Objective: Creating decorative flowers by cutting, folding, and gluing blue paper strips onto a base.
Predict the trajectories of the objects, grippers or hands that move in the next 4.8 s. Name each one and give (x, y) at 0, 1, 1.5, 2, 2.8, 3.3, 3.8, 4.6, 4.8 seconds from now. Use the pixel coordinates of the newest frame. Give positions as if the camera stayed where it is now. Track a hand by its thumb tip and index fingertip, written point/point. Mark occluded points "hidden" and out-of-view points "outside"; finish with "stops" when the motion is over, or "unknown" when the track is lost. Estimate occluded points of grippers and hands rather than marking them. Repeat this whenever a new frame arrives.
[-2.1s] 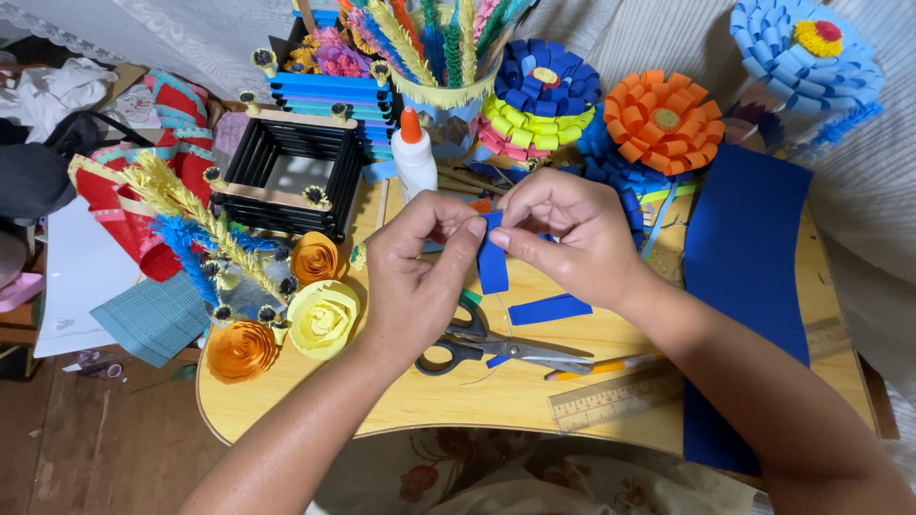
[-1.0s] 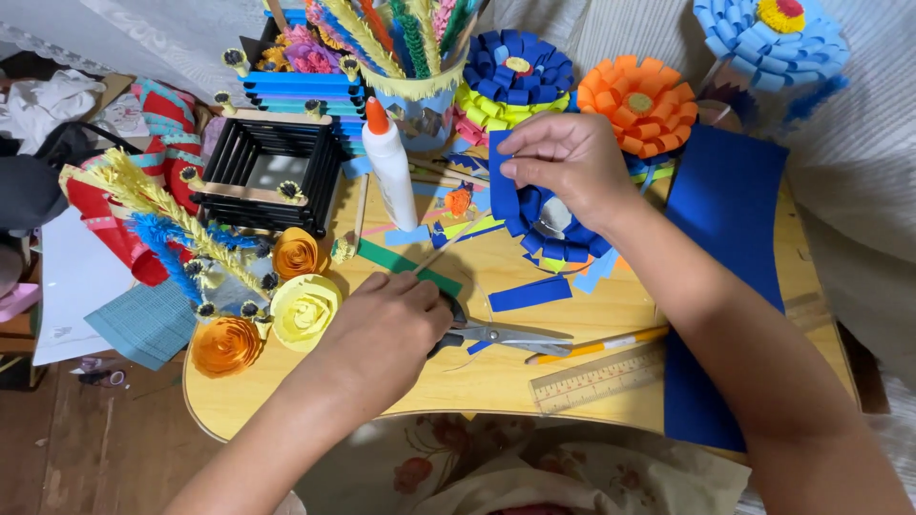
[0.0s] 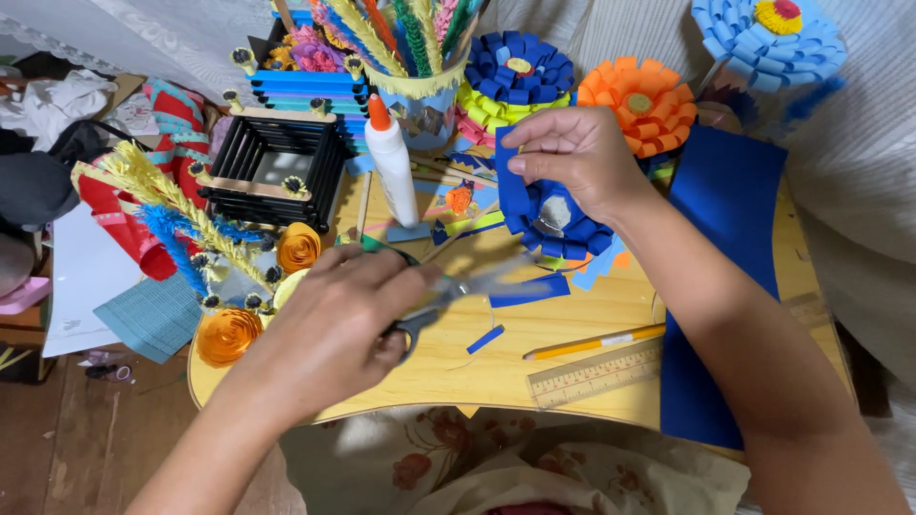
black-handled scissors: (447, 290) (451, 266) (446, 265) (486, 335) (483, 353) (475, 356) stops
white glue bottle with orange tip: (391, 166) (391, 166) (391, 166) (391, 166) (391, 166) (386, 152) (417, 190) (371, 101) (358, 95)
blue paper strip: (511, 179) (495, 211) (489, 213) (507, 224) (493, 238) (515, 228) (522, 203) (506, 207) (499, 209)
left hand: (384, 332)/(433, 285) (394, 310)/(442, 240) (374, 299)/(436, 249) (417, 339)/(463, 316) (419, 340)/(444, 350) (385, 206)/(411, 193) (408, 189)/(406, 178) (424, 160)/(380, 103) (412, 155)/(367, 100)
right hand: (507, 166)/(504, 141) (489, 201)/(482, 177) (483, 203)/(478, 180) (501, 214)/(482, 169) (490, 227)/(487, 218) (528, 222)/(537, 220) (542, 213)/(531, 209) (539, 220)/(525, 208) (529, 220)/(515, 213)

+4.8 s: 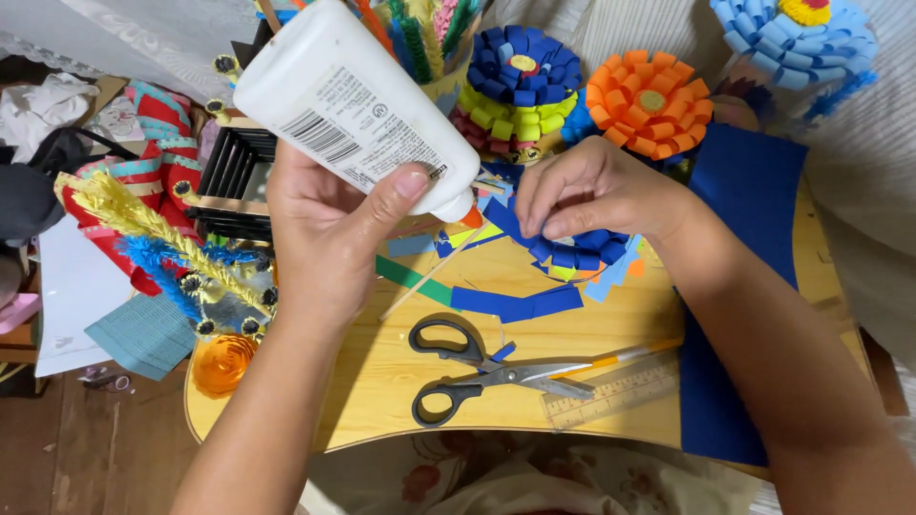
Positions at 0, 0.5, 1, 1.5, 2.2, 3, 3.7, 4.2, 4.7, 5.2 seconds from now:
white glue bottle with orange tip: (361, 117) (379, 133) (319, 131) (338, 125) (386, 146) (389, 150) (389, 152) (390, 155) (383, 151) (446, 197)
blue paper strip: (512, 225) (508, 248) (504, 213) (511, 247) (521, 259) (522, 258) (522, 259) (522, 260) (521, 267) (523, 252)
left hand: (422, 178)/(369, 117) (435, 184)/(389, 131) (396, 165)/(352, 135) (397, 160)/(364, 128) (436, 185)/(409, 137) (441, 190)/(410, 140) (444, 195)/(413, 142) (446, 196)/(414, 142) (442, 194)/(411, 143) (418, 201)/(427, 171)
right hand: (546, 236)/(531, 228) (527, 253)/(521, 256) (492, 216)/(494, 187) (501, 250)/(484, 236) (501, 258)/(485, 250) (500, 258)/(483, 250) (500, 259)/(482, 249) (500, 259)/(483, 250) (498, 267)/(482, 260) (508, 254)/(493, 240)

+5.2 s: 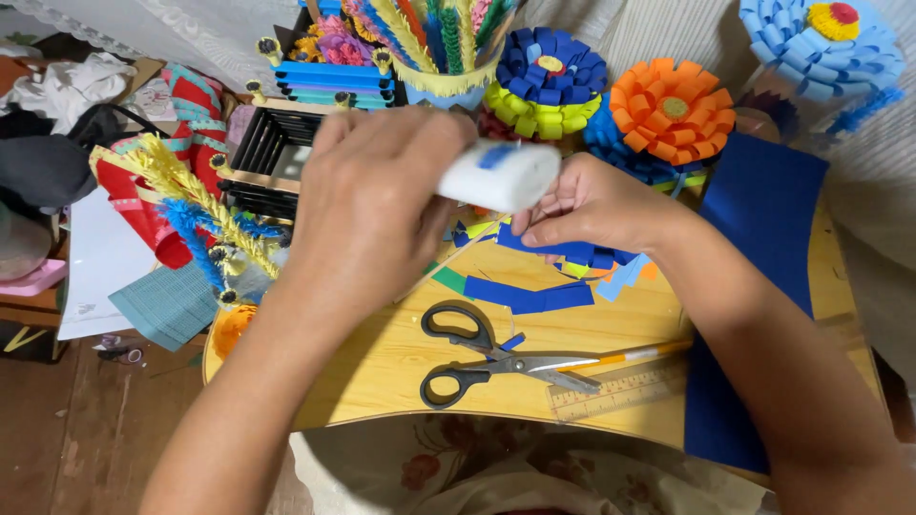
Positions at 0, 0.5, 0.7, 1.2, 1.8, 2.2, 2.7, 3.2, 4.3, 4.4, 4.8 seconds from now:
white glue bottle with orange tip: (479, 172) (390, 147) (398, 149) (404, 153) (402, 139) stops
blue paper strip: (541, 243) (543, 230) (543, 229) (544, 205) (539, 154) (533, 159) (531, 162) (524, 174) (515, 177) (516, 177) (516, 185)
left hand: (448, 180)/(460, 150) (393, 184)/(408, 184) (396, 185)/(414, 183) (424, 198)/(442, 193) (541, 195)/(540, 190) (522, 163)/(523, 166) (527, 194)/(536, 177) (520, 187)/(506, 188) (505, 182)/(494, 189) (508, 183)/(495, 189) (512, 188)/(498, 196)
right hand: (526, 245)/(513, 230) (538, 209)/(519, 203) (536, 215)/(520, 199) (542, 187)/(537, 144) (547, 156)/(551, 127) (542, 155)/(543, 138) (539, 157)/(536, 144) (538, 165)/(533, 157) (533, 170)/(529, 160) (534, 169)/(529, 159) (531, 179)/(525, 166)

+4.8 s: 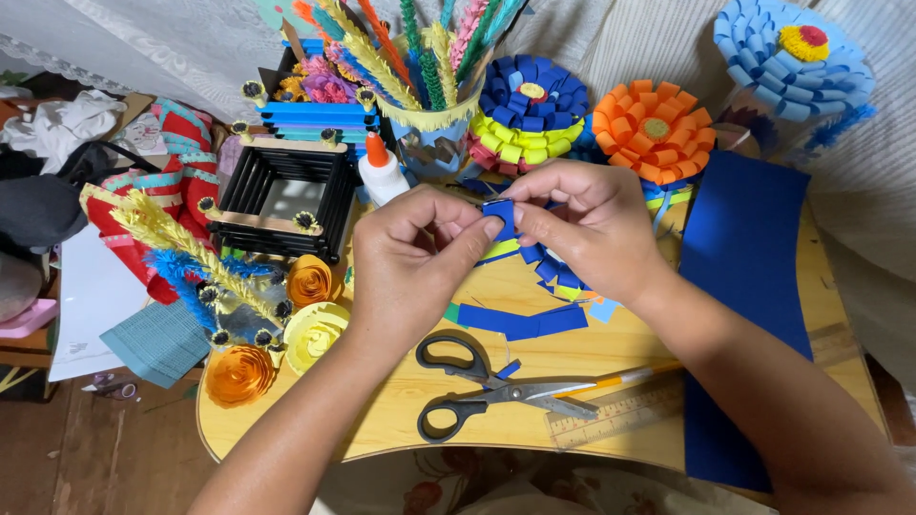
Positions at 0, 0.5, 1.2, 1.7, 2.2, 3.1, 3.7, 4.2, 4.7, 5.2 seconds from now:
left hand: (495, 223)/(481, 232) (489, 225)/(478, 230) (492, 222)/(481, 228) (493, 221)/(480, 216) (483, 222)/(483, 219) (495, 251)/(493, 234) (485, 215)/(485, 191) (497, 221)/(488, 195) (514, 239)/(498, 179) (508, 244)/(497, 180)
right hand: (514, 211)/(508, 199) (507, 214)/(503, 200) (506, 217)/(502, 204) (507, 214)/(502, 208) (505, 214)/(499, 208) (516, 227)/(516, 222) (521, 201)/(524, 202) (519, 216)/(518, 214) stops

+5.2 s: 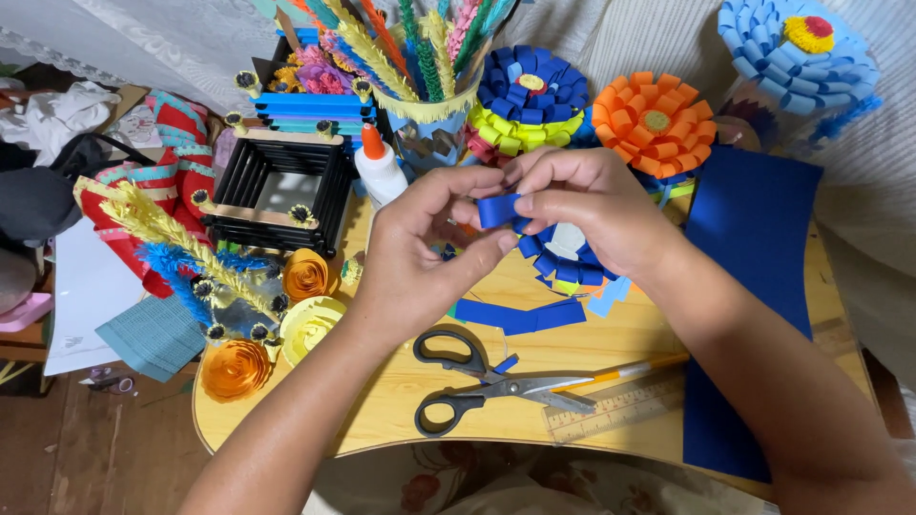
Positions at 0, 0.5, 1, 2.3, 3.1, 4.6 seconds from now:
blue paper strip: (499, 210) (497, 202) (498, 210) (487, 210) (522, 167) (477, 196)
left hand: (506, 237)/(496, 172) (493, 226)/(488, 160) (500, 220)/(489, 172) (488, 221)/(491, 192) (542, 267)/(510, 158) (455, 203)/(466, 159)
right hand: (516, 207)/(515, 205) (511, 203)/(514, 208) (508, 211)/(506, 215) (514, 222)/(503, 212) (526, 182)/(520, 177) (501, 228)/(489, 202)

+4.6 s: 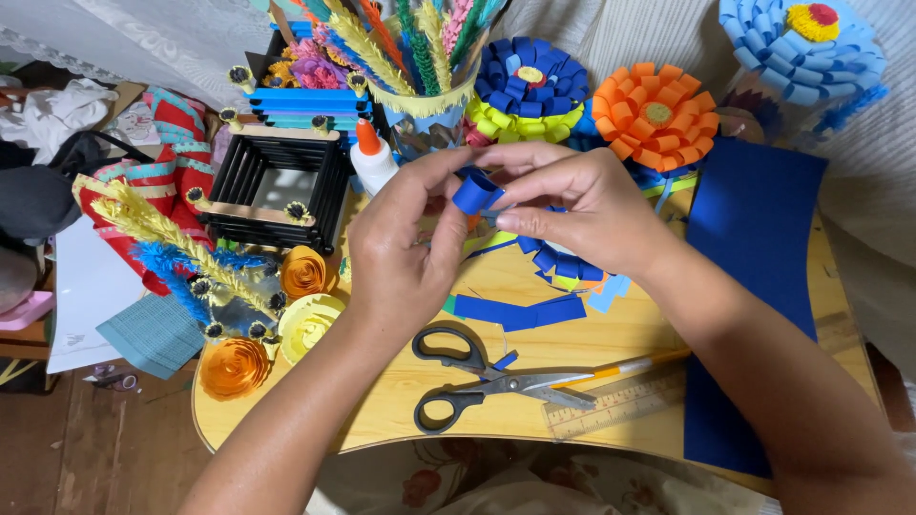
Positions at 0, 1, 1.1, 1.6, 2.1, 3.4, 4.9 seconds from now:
white glue bottle with orange tip: (374, 163) (374, 163) (374, 163) (374, 163) (388, 178) (479, 144) (495, 166)
blue paper strip: (477, 190) (520, 173) (523, 173) (517, 152) (584, 149) (585, 199) (580, 216)
left hand: (454, 197)/(464, 152) (480, 224)/(504, 151) (483, 223)/(506, 153) (452, 211)/(484, 179) (436, 250)/(438, 219) (445, 170)/(430, 137) (485, 181)/(463, 139)
right hand: (501, 223)/(488, 196) (522, 185)/(517, 185) (521, 185)/(519, 190) (528, 171)/(527, 176) (601, 158)/(591, 166) (606, 201)/(599, 203) (602, 215)/(598, 220)

